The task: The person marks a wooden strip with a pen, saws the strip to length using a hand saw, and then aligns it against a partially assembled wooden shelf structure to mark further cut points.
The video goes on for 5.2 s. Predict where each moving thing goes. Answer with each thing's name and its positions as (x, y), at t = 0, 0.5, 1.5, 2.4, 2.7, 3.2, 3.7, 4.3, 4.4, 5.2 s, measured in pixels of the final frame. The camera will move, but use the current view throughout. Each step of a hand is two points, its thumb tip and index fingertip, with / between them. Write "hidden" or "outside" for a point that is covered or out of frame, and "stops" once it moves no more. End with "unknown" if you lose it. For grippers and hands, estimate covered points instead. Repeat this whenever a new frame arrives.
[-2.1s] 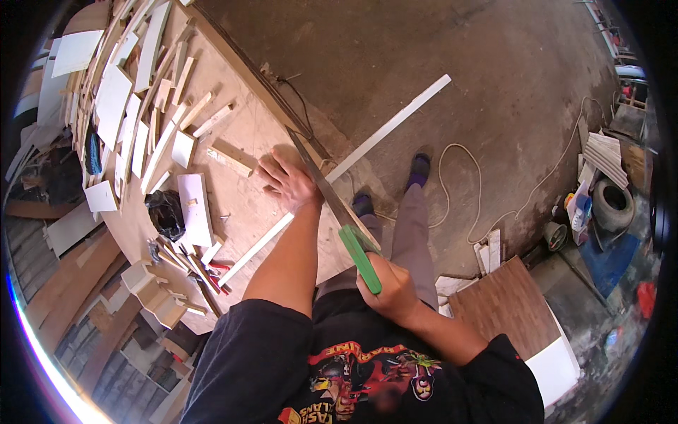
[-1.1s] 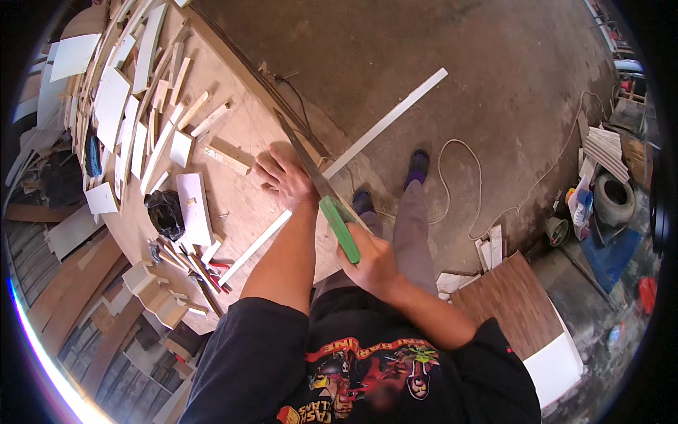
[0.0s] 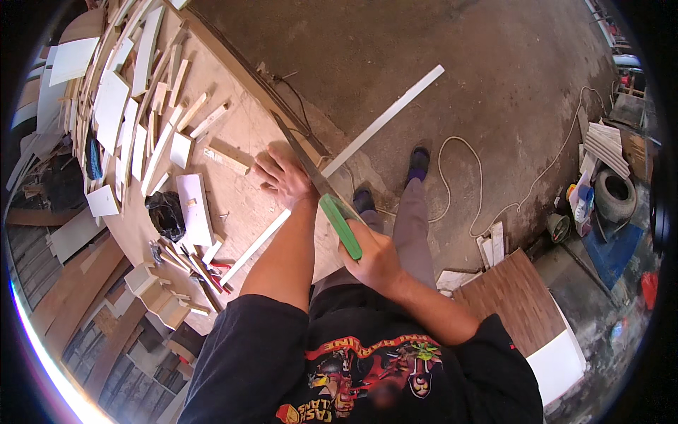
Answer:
hand saw with green handle: (319, 182) (319, 185) (324, 190) (321, 187) (319, 179) (325, 194) (322, 187) (325, 192) (321, 184) (329, 195)
right hand: (345, 245)/(349, 228) (346, 253)/(353, 236) (345, 248)/(351, 232) (346, 247)/(351, 233) (345, 248)/(352, 232) (348, 252)/(355, 238) (344, 250)/(351, 235) (348, 252)/(355, 237) (347, 250)/(354, 236) (353, 251)/(359, 239)

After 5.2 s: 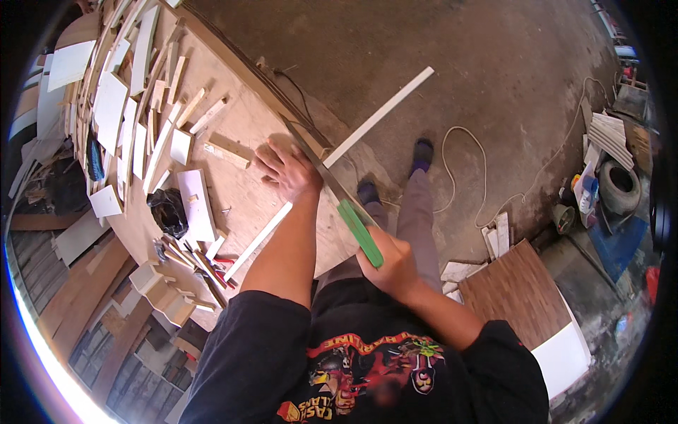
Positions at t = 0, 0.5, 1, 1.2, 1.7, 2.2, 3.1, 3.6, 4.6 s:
hand saw with green handle: (333, 185) (360, 173) (311, 165) (286, 167) (235, 133) (199, 121) (188, 110) (192, 106) (201, 113)
long white wooden strip: (276, 219) (271, 226) (265, 234) (257, 242) (218, 201) (229, 174) (222, 166) (223, 167) (217, 164)
shorter white wooden strip: (379, 114) (385, 133) stops
right hand: (357, 243)/(364, 230) (381, 237)/(385, 226) (331, 241)/(334, 214) (319, 237)/(318, 212) (293, 204)/(288, 179) (261, 172)/(251, 152) (223, 131)/(221, 127) (210, 122)/(212, 116) (222, 157)/(215, 147)

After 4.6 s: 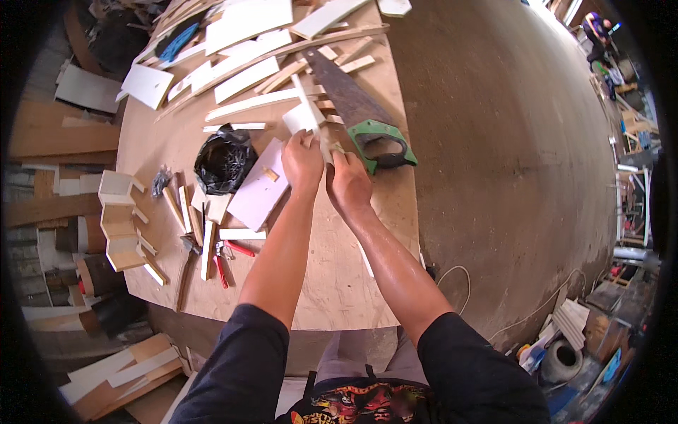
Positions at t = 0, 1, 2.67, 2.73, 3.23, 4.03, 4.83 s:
long white wooden strip: (329, 170) (336, 182) stops
shorter white wooden strip: (422, 260) (424, 238) (404, 235) (403, 236) (402, 239) (449, 248) (329, 392)
left hand: (316, 136)/(305, 133) (422, 246)/(420, 251) (407, 249)/(395, 244) (406, 247)/(395, 242) (405, 246)/(398, 243) (463, 256)/(456, 260) (323, 389)/(328, 374)
right hand: (334, 167)/(336, 154) (432, 260)/(437, 248) (411, 267)/(410, 259) (411, 267)/(410, 258) (406, 274)/(410, 262) (459, 277)/(463, 275) (360, 388)/(362, 375)

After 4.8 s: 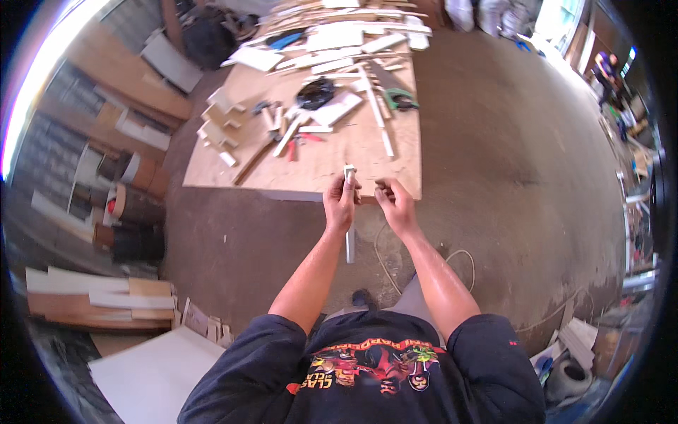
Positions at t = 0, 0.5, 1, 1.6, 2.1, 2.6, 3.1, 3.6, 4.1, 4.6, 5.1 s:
shorter white wooden strip: (350, 212) (253, 236) (228, 208) (218, 176) (231, 164) (230, 156) (237, 151) (219, 152) (202, 179) (187, 196) (171, 222)
brown sanding stick: hidden (282, 113) (282, 113) (282, 113) (282, 113) (282, 113) (282, 114) (246, 113) (208, 137) (195, 154) (176, 176)
left hand: (351, 177)/(356, 172) (256, 228)/(262, 225) (242, 182)/(243, 179) (237, 148)/(235, 145) (251, 139)/(250, 136) (251, 134)/(249, 131) (252, 136)/(250, 134) (230, 134)/(230, 133) (213, 151)/(213, 149) (200, 165)/(199, 163) (183, 187)/(181, 183)
right hand: (376, 193)/(378, 184) (253, 217)/(256, 219) (238, 169)/(241, 171) (238, 137)/(242, 142) (261, 135)/(265, 138) (251, 123)/(252, 129) (275, 122)/(280, 119) (249, 114)/(249, 109) (210, 137)/(209, 136) (196, 152)/(196, 152) (178, 178)/(175, 174)

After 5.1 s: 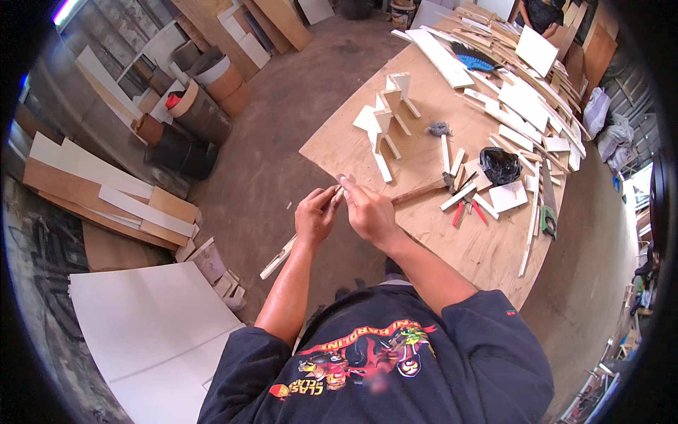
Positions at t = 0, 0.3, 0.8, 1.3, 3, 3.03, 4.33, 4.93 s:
shorter white wooden strip: (301, 234) (294, 242) (290, 231) (289, 227) (301, 187) (303, 189) (354, 215) (394, 182)
brown sanding stick: (349, 187) (337, 193) (343, 181) (343, 178) (355, 169) (355, 168) (391, 188) (455, 179)
left hand: (342, 198)/(340, 188) (336, 204)/(334, 194) (339, 196)/(339, 185) (338, 191)/(337, 180) (278, 174)/(300, 182) (279, 174)/(301, 182) (358, 195)/(365, 205) (401, 161)/(403, 170)
right hand: (350, 191)/(344, 178) (340, 197)/(334, 180) (348, 189)/(342, 172) (344, 187)/(340, 166) (354, 167)/(348, 174) (354, 167)/(347, 174) (389, 190)/(386, 190) (448, 175)/(455, 168)

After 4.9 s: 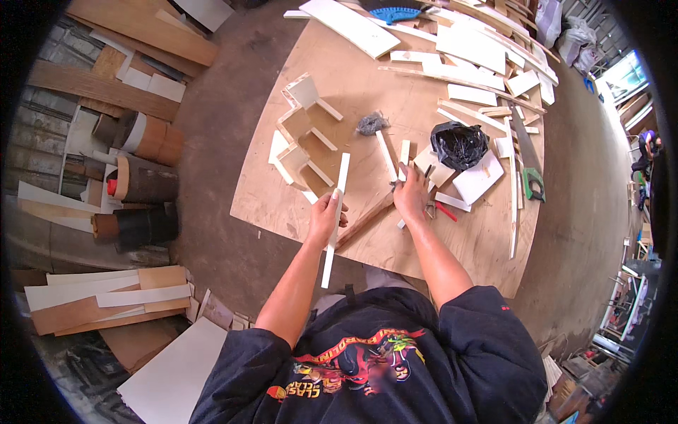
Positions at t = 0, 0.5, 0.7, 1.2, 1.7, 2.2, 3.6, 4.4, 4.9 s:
shorter white wooden strip: (336, 219) (359, 188) (354, 181) (339, 166) (340, 167) (340, 168) (342, 168) (350, 163) (330, 170)
stepped wooden shelf structure: (300, 132) (300, 132) (300, 132) (300, 132) (300, 132) (300, 132) (300, 132) (309, 143) (308, 149)
left hand: (335, 192)/(342, 199) (351, 207)/(352, 216) (341, 214)/(344, 221) (327, 218)/(327, 220) (330, 218)/(328, 220) (335, 223)/(328, 222) (292, 173)/(277, 174) (300, 162)/(299, 167) (294, 170)/(299, 176)
right hand: (399, 179)/(406, 169) (375, 145)/(372, 152) (363, 150)/(363, 153) (340, 152)/(341, 152) (341, 153)/(346, 152) (340, 150)/(345, 155) (341, 150)/(345, 158) (348, 139)/(358, 148) (325, 141)/(337, 144)

